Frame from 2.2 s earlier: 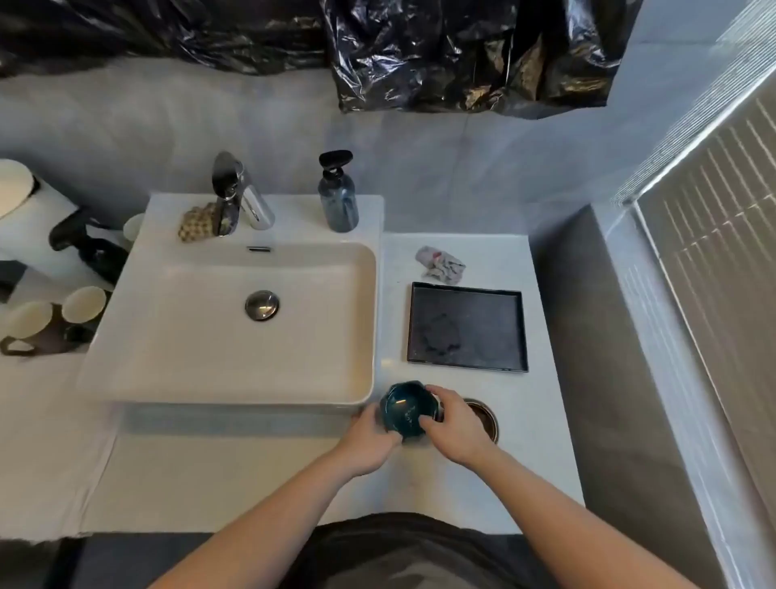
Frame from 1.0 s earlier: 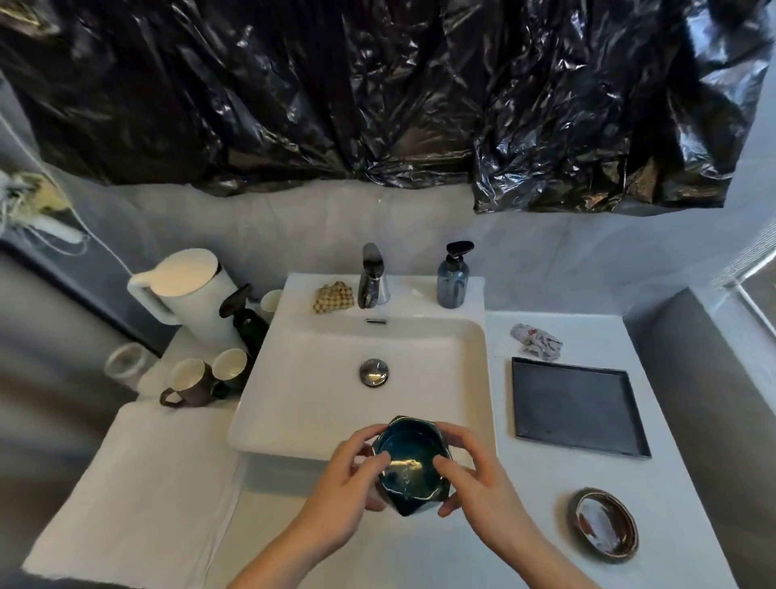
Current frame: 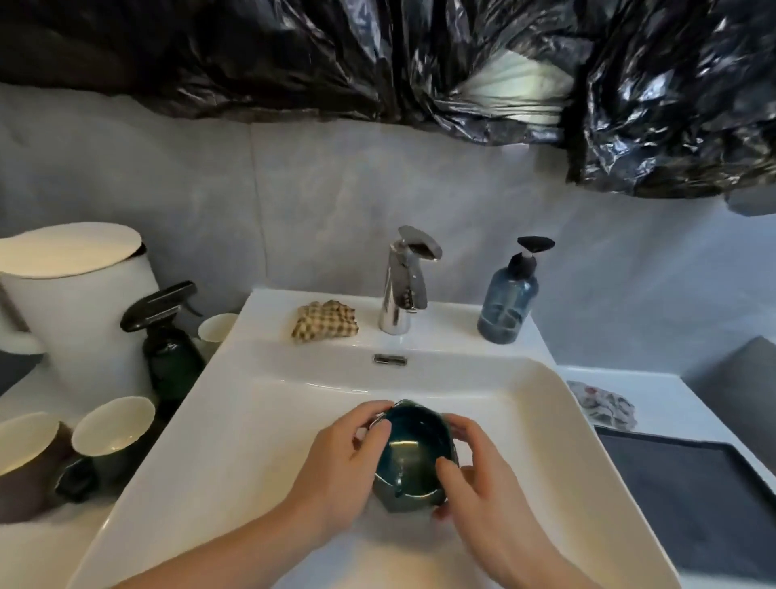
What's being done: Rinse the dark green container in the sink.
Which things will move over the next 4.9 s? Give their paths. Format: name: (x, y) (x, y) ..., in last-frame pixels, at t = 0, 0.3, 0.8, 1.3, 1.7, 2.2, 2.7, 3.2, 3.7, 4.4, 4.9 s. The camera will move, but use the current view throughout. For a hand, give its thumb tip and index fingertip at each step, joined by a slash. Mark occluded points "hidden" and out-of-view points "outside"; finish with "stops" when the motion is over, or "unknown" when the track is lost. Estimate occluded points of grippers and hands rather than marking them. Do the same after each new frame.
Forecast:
dark green faceted container: (411, 454) (414, 461) (415, 438) (390, 393) (398, 395) (396, 394) (399, 402) (407, 405) (408, 406) (399, 413) (405, 399)
left hand: (382, 419)/(403, 409) (383, 415)/(405, 422) (391, 384)/(400, 402) (360, 352)/(374, 365) (368, 353)/(383, 366) (363, 355)/(379, 370) (368, 363)/(380, 389) (370, 366)/(378, 393) (368, 375)/(371, 403) (358, 378)/(362, 407) (365, 359)/(371, 378)
right hand: (443, 463)/(432, 424) (449, 457)/(436, 431) (450, 440)/(448, 411) (432, 260)/(438, 233) (429, 236)/(426, 228) (467, 267)/(471, 252) (436, 383)/(420, 404) (447, 384)/(432, 426) (446, 382)/(435, 425) (442, 387)/(432, 424) (451, 383)/(435, 416)

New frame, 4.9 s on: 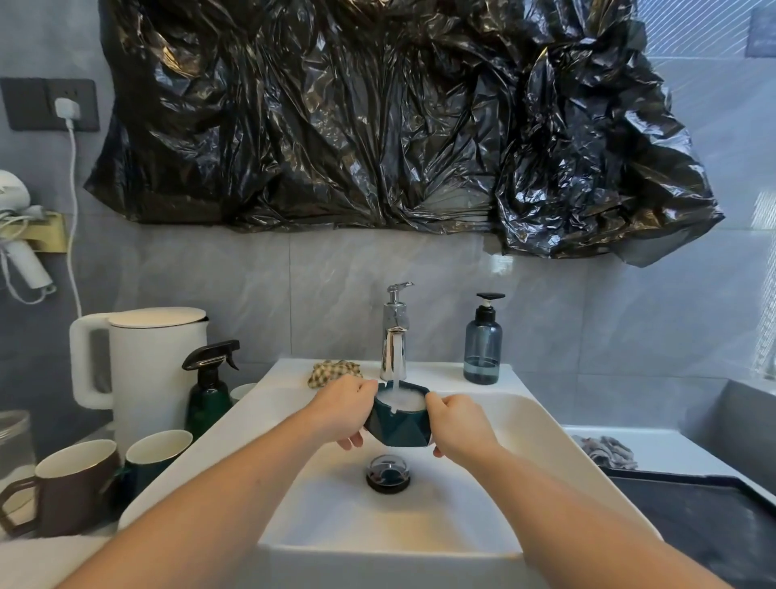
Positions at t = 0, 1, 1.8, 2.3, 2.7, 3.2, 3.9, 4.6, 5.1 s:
right hand: (434, 393)/(425, 425) (427, 396)/(421, 429) (427, 386)/(416, 407) (422, 386)/(411, 405) (419, 393)/(407, 398) (426, 398)/(420, 429) (425, 398)/(420, 426) stops

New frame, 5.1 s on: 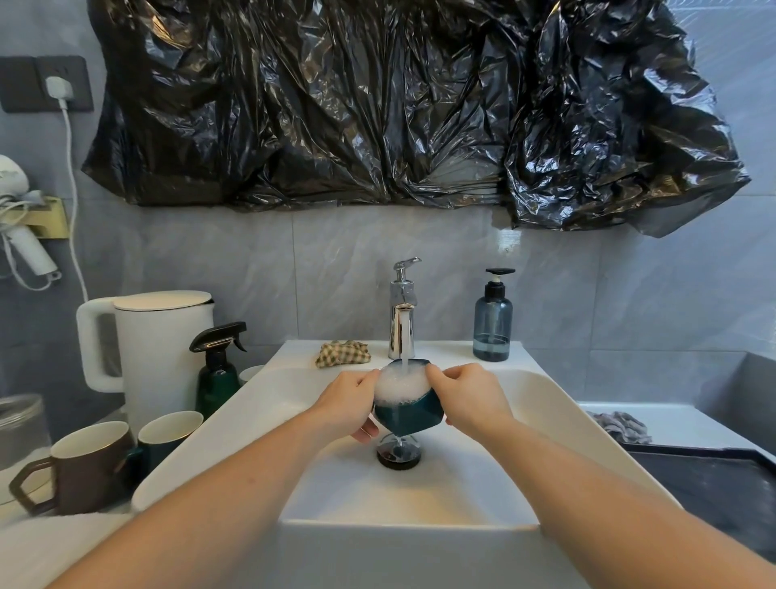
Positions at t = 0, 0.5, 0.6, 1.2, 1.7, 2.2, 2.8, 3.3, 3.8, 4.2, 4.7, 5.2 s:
dark green faceted container: (406, 397) (408, 393) (404, 393) (394, 393) (396, 400) (417, 382) (417, 380) (407, 383) (400, 381) (394, 376) (395, 381) (404, 390)
left hand: (372, 367)/(385, 388) (389, 375)/(388, 398) (379, 377)/(384, 394) (365, 373)/(386, 361) (374, 367)/(381, 342) (413, 360)/(407, 353) (400, 344)/(408, 361) (383, 350)/(401, 367) (370, 350)/(386, 368) (359, 344)/(374, 357) (362, 344)/(370, 356) (365, 361)/(375, 381)
right hand: (431, 364)/(430, 398) (430, 363)/(426, 375) (426, 364)/(423, 371) (418, 383)/(416, 372) (411, 380)/(410, 370) (438, 367)/(433, 358) (434, 367)/(429, 371) (427, 356)/(419, 373) (427, 355)/(409, 386) (421, 359)/(410, 382) (424, 366)/(411, 380) (429, 363)/(418, 391)

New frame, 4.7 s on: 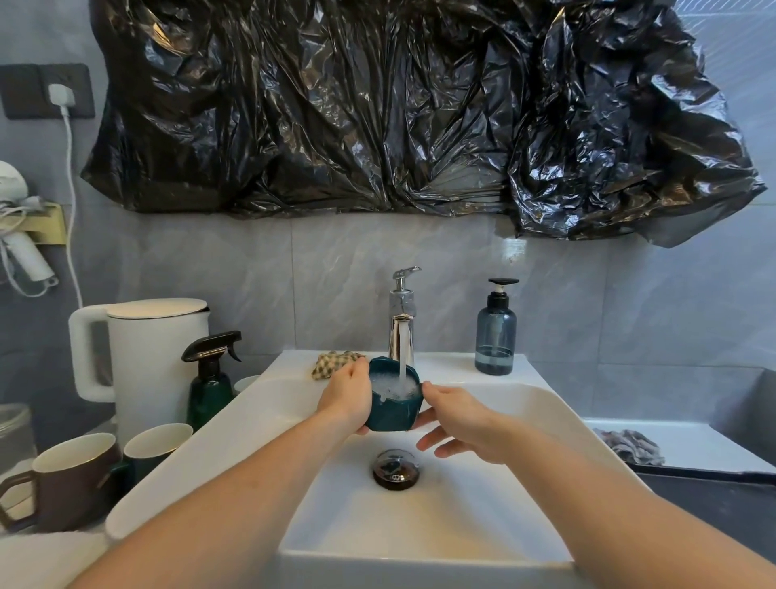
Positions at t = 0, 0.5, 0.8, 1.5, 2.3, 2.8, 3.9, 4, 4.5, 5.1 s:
dark green faceted container: (393, 395) (402, 404) (402, 406) (403, 406) (409, 404) (404, 416) (402, 431) (402, 433) (406, 425) (410, 416)
left hand: (359, 355)/(367, 368) (361, 373)/(373, 395) (361, 371)/(367, 400) (364, 373)/(369, 399) (377, 383)/(387, 405) (384, 409)/(390, 424) (388, 404)/(380, 417) (387, 396)/(383, 414) (382, 381)/(383, 402) (382, 388)/(375, 418)
right hand: (423, 379)/(409, 393) (428, 377)/(417, 405) (428, 384)/(414, 410) (430, 382)/(418, 407) (433, 375)/(422, 400) (417, 378)/(407, 379) (418, 408)/(416, 423) (421, 415)/(421, 430) (435, 409)/(424, 425) (433, 400)/(432, 416)

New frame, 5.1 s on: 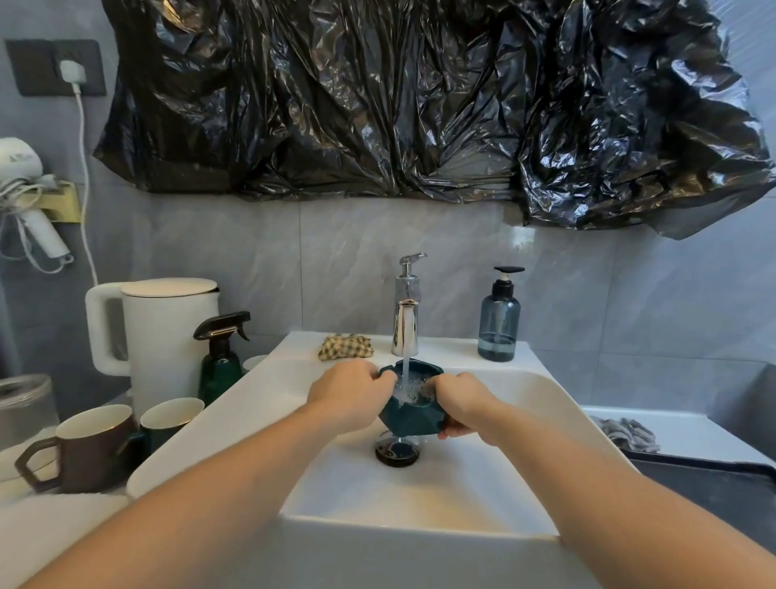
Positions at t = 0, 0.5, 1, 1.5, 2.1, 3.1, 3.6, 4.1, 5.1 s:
dark green faceted container: (412, 397) (404, 427) (405, 405) (397, 408) (405, 405) (412, 387) (409, 393) (415, 376) (415, 384)
left hand: (386, 370)/(378, 398) (357, 371)/(367, 396) (379, 382)/(377, 405) (365, 397)/(381, 408) (387, 396)/(388, 390) (387, 366)/(403, 358) (385, 371)/(399, 363) (391, 359)/(398, 353) (391, 342)/(396, 378)
right hand: (435, 383)/(433, 398) (415, 392)/(421, 415) (426, 381)/(420, 403) (418, 381)/(411, 413) (433, 395)/(422, 398) (428, 387)/(422, 369) (421, 391)/(416, 374) (429, 378)/(424, 355) (431, 371)/(419, 391)

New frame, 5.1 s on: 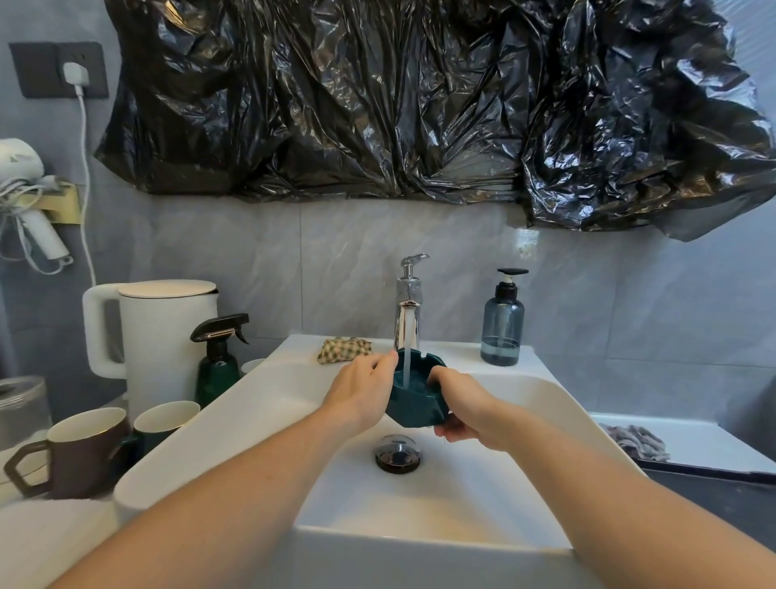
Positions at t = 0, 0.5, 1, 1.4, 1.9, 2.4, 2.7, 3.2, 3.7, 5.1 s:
dark green faceted container: (416, 389) (407, 378) (399, 379) (396, 371) (403, 376) (407, 392) (408, 395) (404, 396) (404, 390) (409, 386)
left hand: (392, 345)/(397, 383) (366, 355)/(379, 377) (360, 354)/(369, 377) (361, 344)/(366, 350) (381, 344)/(376, 351) (385, 357)/(381, 382) (381, 364)/(382, 390) (375, 397)/(388, 400) (381, 395)/(396, 381) (377, 374)/(394, 357)
right hand: (433, 375)/(420, 396) (423, 350)/(406, 384) (423, 351)/(406, 368) (414, 355)/(407, 364) (423, 374)/(411, 391) (429, 377)/(422, 401) (430, 374)/(427, 405) (427, 375)/(428, 402) (422, 375)/(426, 382) (417, 376)/(413, 363)

